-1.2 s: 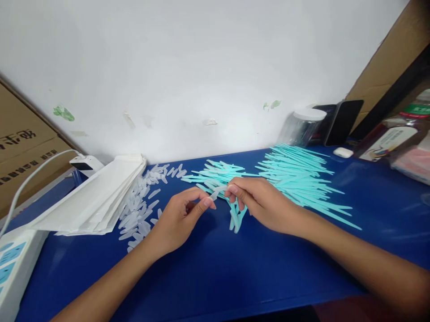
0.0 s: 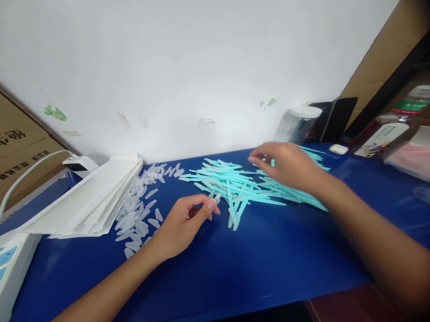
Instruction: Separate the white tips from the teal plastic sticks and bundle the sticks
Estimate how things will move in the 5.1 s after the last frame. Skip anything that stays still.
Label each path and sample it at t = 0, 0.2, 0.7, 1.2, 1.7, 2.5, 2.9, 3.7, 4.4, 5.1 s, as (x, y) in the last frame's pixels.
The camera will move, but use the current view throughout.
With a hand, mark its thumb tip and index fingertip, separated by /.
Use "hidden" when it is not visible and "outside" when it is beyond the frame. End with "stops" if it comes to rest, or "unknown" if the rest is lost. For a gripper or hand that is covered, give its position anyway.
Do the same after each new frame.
translucent white tip: (216, 199) (216, 198) (213, 195) (209, 193) (206, 193) (207, 192) (208, 195) (206, 193) (209, 193) (210, 191)
teal plastic stick: hidden hidden hidden (267, 156) (238, 180) (237, 184) (237, 186) (239, 186) (238, 181) (238, 178)
teal plastic stick: hidden hidden hidden (268, 154) (241, 181) (243, 186) (242, 188) (241, 191) (244, 184) (246, 180)
left hand: (217, 203)/(217, 219) (216, 201)/(217, 218) (213, 198)/(213, 214) (208, 197)/(208, 209) (205, 195)/(205, 207) (207, 195)/(206, 208) (208, 197)/(204, 213) (202, 197)/(202, 198) (207, 197)/(205, 208) (208, 196)/(204, 206)
right hand: (252, 163)/(250, 165) (287, 164)/(289, 163) (282, 173)/(287, 172) (272, 156)/(278, 164) (245, 185)/(247, 184) (247, 187)/(250, 188) (247, 191)/(249, 190) (247, 193)/(249, 191) (246, 186)/(248, 186) (246, 183)/(249, 182)

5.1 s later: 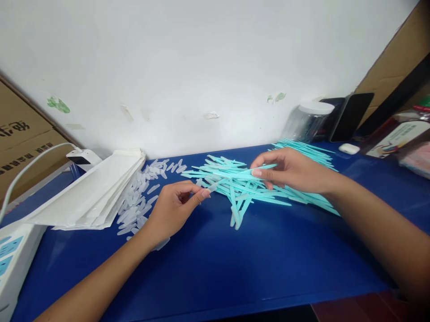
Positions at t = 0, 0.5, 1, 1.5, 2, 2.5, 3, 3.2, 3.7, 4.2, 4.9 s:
translucent white tip: (212, 187) (210, 187) (213, 193) (215, 192) (218, 199) (216, 204) (214, 203) (212, 195) (213, 182) hidden hidden
teal plastic stick: (243, 174) (242, 173) (241, 183) (240, 183) (242, 187) (239, 191) (235, 193) (235, 187) (236, 176) (238, 164) (235, 164)
teal plastic stick: (251, 176) (250, 175) (237, 189) (240, 186) (240, 191) (236, 196) (234, 198) (233, 190) (236, 178) (240, 166) (237, 166)
left hand: (210, 191)/(206, 202) (208, 189)/(205, 200) (212, 194)/(206, 206) (209, 202)/(205, 191) (203, 197)/(200, 197) (195, 198)/(200, 202) (202, 201)/(204, 207) (193, 193)/(204, 196) (201, 194)/(202, 191) (190, 180)/(200, 183) (192, 200)/(195, 183)
right hand: (250, 179)/(253, 178) (251, 176)/(254, 177) (243, 189)/(246, 190) (243, 186)/(247, 188) (247, 191)/(251, 193) (241, 196)/(248, 199) (234, 198)/(242, 202) (236, 191)/(242, 193) (237, 175)/(243, 178) (240, 164)/(239, 167) (237, 166)/(235, 166)

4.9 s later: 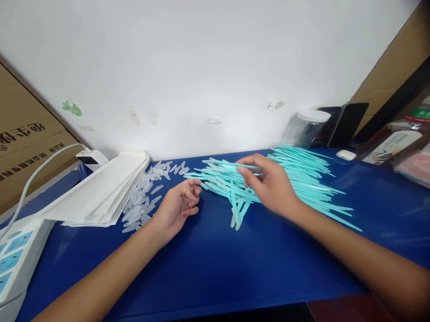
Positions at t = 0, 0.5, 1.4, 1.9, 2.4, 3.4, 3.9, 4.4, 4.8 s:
translucent white tip: hidden hidden (207, 188) (213, 199) (210, 187) (215, 192) (223, 201) (209, 184) hidden
teal plastic stick: (236, 166) (238, 167) (239, 167) (238, 170) (235, 179) (234, 183) (228, 188) (223, 179) (222, 173)
teal plastic stick: (238, 169) (238, 170) (239, 171) (238, 176) (234, 184) (234, 191) (239, 200) (232, 188) (228, 180)
left hand: (195, 200)/(198, 184) (187, 177)/(192, 190) (212, 186)/(213, 186) (217, 193)/(219, 189) (209, 195)/(207, 191) (217, 196)/(213, 193) (223, 204)/(222, 200) (210, 187)/(207, 190) (200, 178)/(196, 191)
right hand: (238, 168)/(236, 168) (240, 168)/(239, 169) (237, 168)/(240, 169) (234, 175)/(238, 173) (233, 182)/(235, 183) (232, 189)/(231, 189) (235, 187)/(227, 193) (236, 177)/(227, 179) (239, 172)/(228, 171)

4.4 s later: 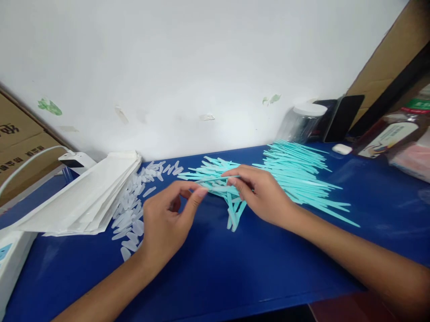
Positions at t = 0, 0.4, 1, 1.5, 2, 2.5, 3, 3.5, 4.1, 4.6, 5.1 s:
teal plastic stick: (227, 189) (223, 180) hidden hidden hidden hidden hidden hidden hidden hidden hidden
translucent white tip: hidden hidden hidden hidden hidden hidden (217, 199) (217, 201) (207, 189) (202, 186) (205, 187)
translucent white tip: hidden hidden hidden hidden hidden hidden (213, 213) (208, 221) (200, 213) (203, 201) (205, 203)
left hand: (203, 190)/(200, 192) (193, 179)/(189, 193) (189, 177)/(197, 194) (188, 173)/(212, 193) (195, 181)/(219, 201) (213, 196)/(220, 190) (217, 193)/(220, 203) (217, 197)/(213, 209) (204, 187)/(200, 204) (204, 187)/(202, 198) (209, 189)/(206, 201)
right hand: (231, 177)/(222, 179) (234, 172)/(223, 170) (247, 199)/(252, 196) (222, 215)/(220, 203) (193, 248)/(198, 231) (216, 208)/(212, 208) (221, 200)/(213, 198) (219, 202)/(212, 202) (294, 189)/(293, 179) (289, 178)/(296, 179) (250, 190)/(250, 182)

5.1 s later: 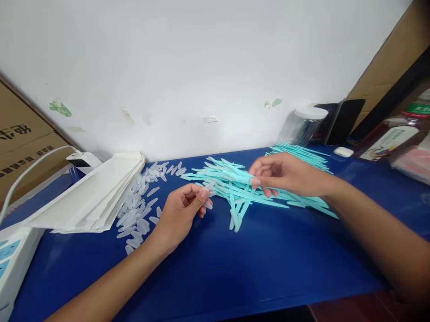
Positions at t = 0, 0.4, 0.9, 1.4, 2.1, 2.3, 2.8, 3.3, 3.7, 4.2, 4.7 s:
teal plastic stick: (245, 178) (241, 182) (245, 177) (247, 174) (242, 180) (241, 179) (241, 180) (238, 181) (240, 182) (239, 182) (237, 190)
teal plastic stick: (246, 174) (245, 180) (248, 179) (250, 175) (250, 164) (250, 161) (250, 162) (249, 162) (248, 163) (249, 163) (240, 170)
left hand: (212, 190)/(209, 202) (211, 190)/(210, 201) (214, 193)/(211, 203) (214, 194)/(210, 204) (211, 194)/(209, 202) (205, 195)/(207, 194) (197, 192)/(205, 189) (191, 190)/(202, 187) (196, 191)/(209, 189) (195, 190)/(204, 188) (198, 197)/(213, 193)
right hand: (252, 190)/(252, 183) (247, 190)/(249, 184) (245, 186)/(248, 181) (247, 182)/(251, 178) (247, 177)/(251, 170) (248, 173)/(249, 168) (248, 171)/(249, 170) (249, 170)/(248, 170) (248, 172)/(248, 172) (248, 173)/(248, 170) (242, 182)/(242, 177)

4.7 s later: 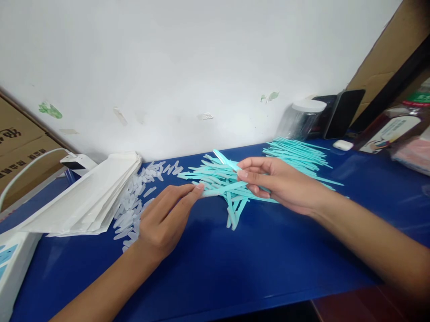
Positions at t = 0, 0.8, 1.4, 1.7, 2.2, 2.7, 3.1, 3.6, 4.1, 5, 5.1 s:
translucent white tip: (207, 192) (193, 182) (198, 183) (195, 183) (197, 186) (207, 196) (201, 185) hidden hidden hidden hidden
teal plastic stick: (232, 188) (229, 164) (227, 171) (225, 171) (226, 175) (232, 182) (225, 174) hidden hidden hidden hidden
teal plastic stick: (236, 167) (242, 171) (237, 181) (238, 182) (237, 185) (232, 195) (236, 182) hidden hidden hidden hidden
translucent white tip: hidden (198, 195) (201, 198) (200, 197) (203, 200) (211, 209) (204, 200) hidden hidden (201, 189) (200, 187)
left hand: (193, 196)/(207, 191) (194, 186)/(194, 183) (203, 187)/(201, 187) (201, 186)/(199, 184) (203, 189)/(201, 186) (210, 202)/(211, 198) (207, 190)/(204, 194) (195, 182)/(190, 180) (193, 180)/(188, 172) (202, 187)/(209, 187) (201, 186)/(206, 191)
right hand: (237, 180)/(238, 174) (243, 171)/(248, 179) (237, 187)/(241, 191) (239, 188)/(242, 191) (239, 191)/(242, 193) (233, 201)/(237, 201) (236, 172)/(237, 170) (245, 160)/(249, 162) (280, 171)/(283, 171) (247, 175)/(250, 177) (247, 174)/(250, 175)

